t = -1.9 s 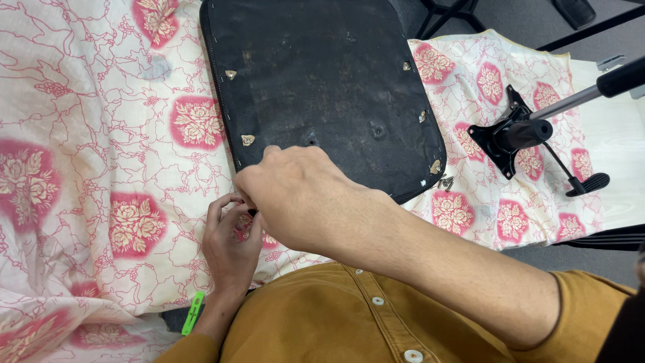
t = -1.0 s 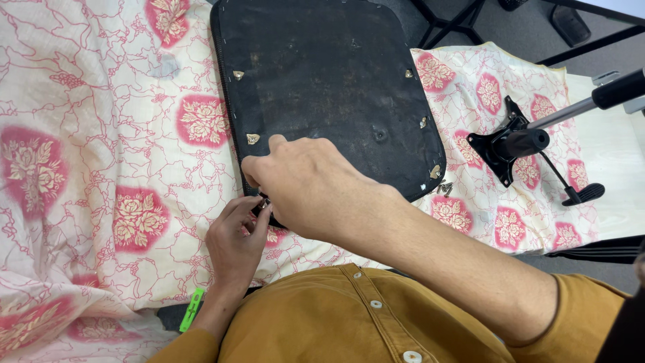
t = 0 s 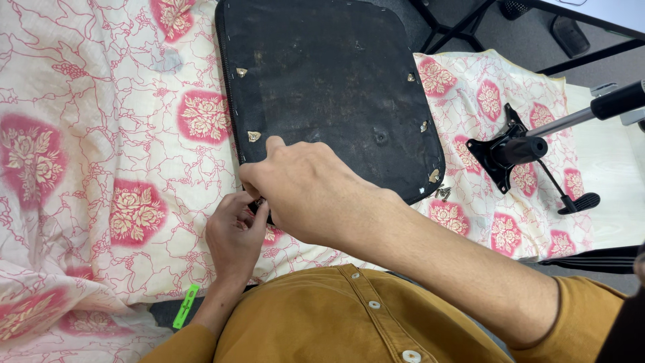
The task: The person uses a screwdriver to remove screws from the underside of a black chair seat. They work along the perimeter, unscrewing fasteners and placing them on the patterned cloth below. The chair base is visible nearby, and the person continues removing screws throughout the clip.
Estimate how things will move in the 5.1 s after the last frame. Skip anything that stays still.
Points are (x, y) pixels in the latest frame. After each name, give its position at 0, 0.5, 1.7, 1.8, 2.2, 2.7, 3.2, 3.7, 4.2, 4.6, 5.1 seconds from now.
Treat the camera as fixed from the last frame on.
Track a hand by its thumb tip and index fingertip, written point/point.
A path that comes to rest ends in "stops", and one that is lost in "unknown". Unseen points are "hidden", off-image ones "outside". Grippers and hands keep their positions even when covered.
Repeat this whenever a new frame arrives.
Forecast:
black-handled screwdriver: (256, 202) (263, 191) (263, 192) (263, 192) (262, 191) (260, 189) (264, 184) (267, 179) (271, 177) (274, 175) (252, 207)
right hand: (279, 202)/(259, 186) (274, 200)/(265, 181) (267, 181)/(261, 166) (265, 173)/(266, 163) (253, 171)/(279, 173) (273, 196)/(261, 198) (249, 174)/(283, 180) (273, 189)/(258, 175) (239, 177)/(264, 171) (257, 184)/(278, 163) (271, 199)/(256, 188)

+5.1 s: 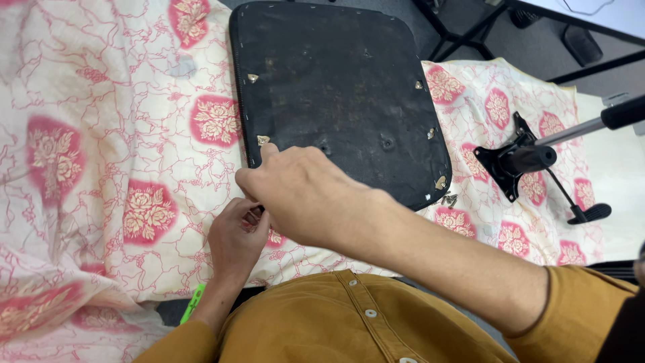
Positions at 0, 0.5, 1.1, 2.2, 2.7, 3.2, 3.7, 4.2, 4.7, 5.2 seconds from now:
black-handled screwdriver: (259, 208) (275, 194) hidden hidden (294, 167) (312, 133) (299, 49) (282, 18) (265, 25) (254, 24)
left hand: (269, 211)/(261, 204) (272, 215)/(266, 211) (275, 222)/(265, 218) (270, 219)/(263, 215) (272, 213)/(254, 207) (255, 164)/(249, 146) (259, 94)/(252, 92) (254, 90)/(249, 89) stops
right hand: (277, 200)/(263, 189) (281, 207)/(279, 187) (272, 212)/(264, 199) (260, 190)/(281, 196) (309, 169)/(295, 160) (315, 142)/(312, 129) (299, 54)/(303, 31) (272, 19)/outside (254, 24)/(259, 4) (241, 21)/(246, 0)

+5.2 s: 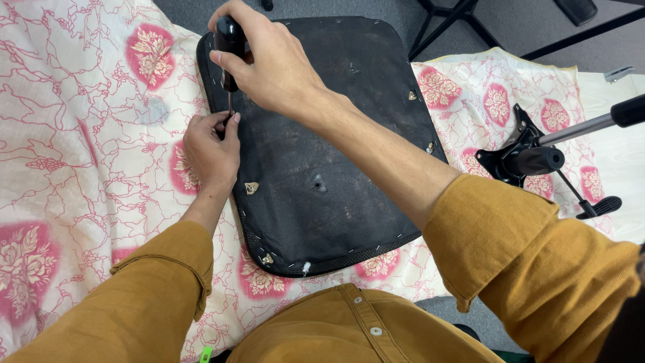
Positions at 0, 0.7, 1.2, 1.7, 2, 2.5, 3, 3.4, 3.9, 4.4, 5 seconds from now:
black-handled screwdriver: (230, 54) (224, 48) (222, 52) (218, 55) (218, 57) (216, 59) (224, 76) (217, 52) (227, 69) (216, 54) (233, 81)
right hand: (214, 54)/(217, 28) (213, 38)/(206, 9) (210, 35)/(218, 15) (205, 40)/(204, 13) (209, 48)/(205, 34) (212, 62)/(205, 47) (183, 42)/(213, 29) (219, 32)/(200, 26) (196, 35)/(210, 17) (223, 36)/(203, 29) (209, 53)/(229, 21)

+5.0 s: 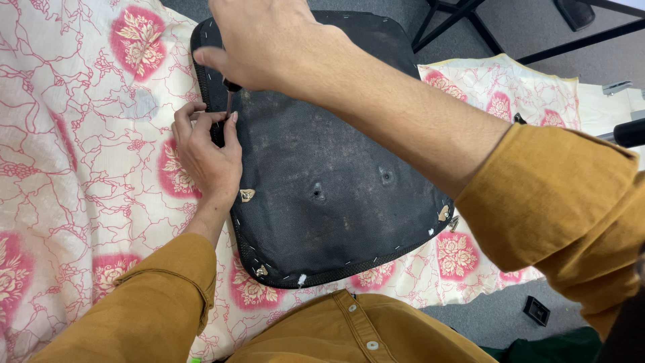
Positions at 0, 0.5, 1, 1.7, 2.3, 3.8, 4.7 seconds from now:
black-handled screwdriver: (232, 84) (222, 77) (228, 83) (223, 86) (220, 65) (219, 84) (220, 88)
right hand: (207, 53)/(229, 20) (218, 36)/(204, 30) (181, 35)/(206, 10) (195, 48)/(207, 24) (231, 52)/(213, 47) (165, 37)/(165, 35) (186, 33)/(192, 28)

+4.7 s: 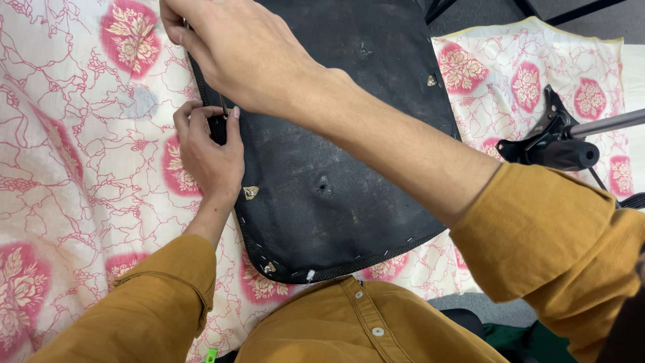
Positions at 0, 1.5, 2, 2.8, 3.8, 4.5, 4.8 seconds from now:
black-handled screwdriver: (219, 91) (223, 106) (210, 66) (210, 78) (215, 69) (223, 81) (221, 69)
right hand: (178, 33)/(184, 26) (190, 43)/(185, 33) (230, 43)/(199, 38) (202, 45)/(183, 39) (208, 50)/(196, 40) (202, 58)/(204, 41) (219, 83)/(208, 58)

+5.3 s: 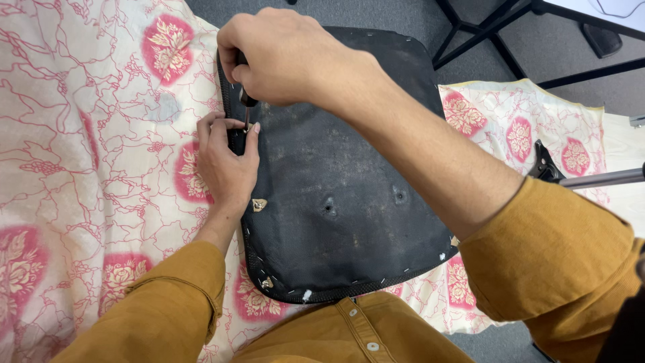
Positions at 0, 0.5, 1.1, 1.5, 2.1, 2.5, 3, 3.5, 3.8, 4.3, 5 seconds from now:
black-handled screwdriver: (245, 86) (247, 101) (241, 81) (249, 97) (250, 86) (253, 110) (252, 108) (253, 113) (248, 123) stops
left hand: (254, 127)/(239, 130) (251, 126)/(238, 128) (250, 122)/(239, 127) (261, 122)/(247, 123) (255, 125)/(244, 124) (257, 118)/(249, 115) (261, 118)/(255, 114) (258, 117)/(256, 114) (254, 116)/(254, 113) (260, 115)/(251, 121) (259, 116)/(252, 116)
right hand: (244, 68)/(241, 68) (210, 61)/(253, 61) (248, 65)/(236, 70) (236, 57)/(241, 61) (265, 73)/(241, 62) (231, 77)/(251, 72) (230, 77)/(253, 67) (261, 100)/(248, 83) (225, 92)/(236, 70) (249, 97)/(242, 74) (252, 99)/(246, 65)

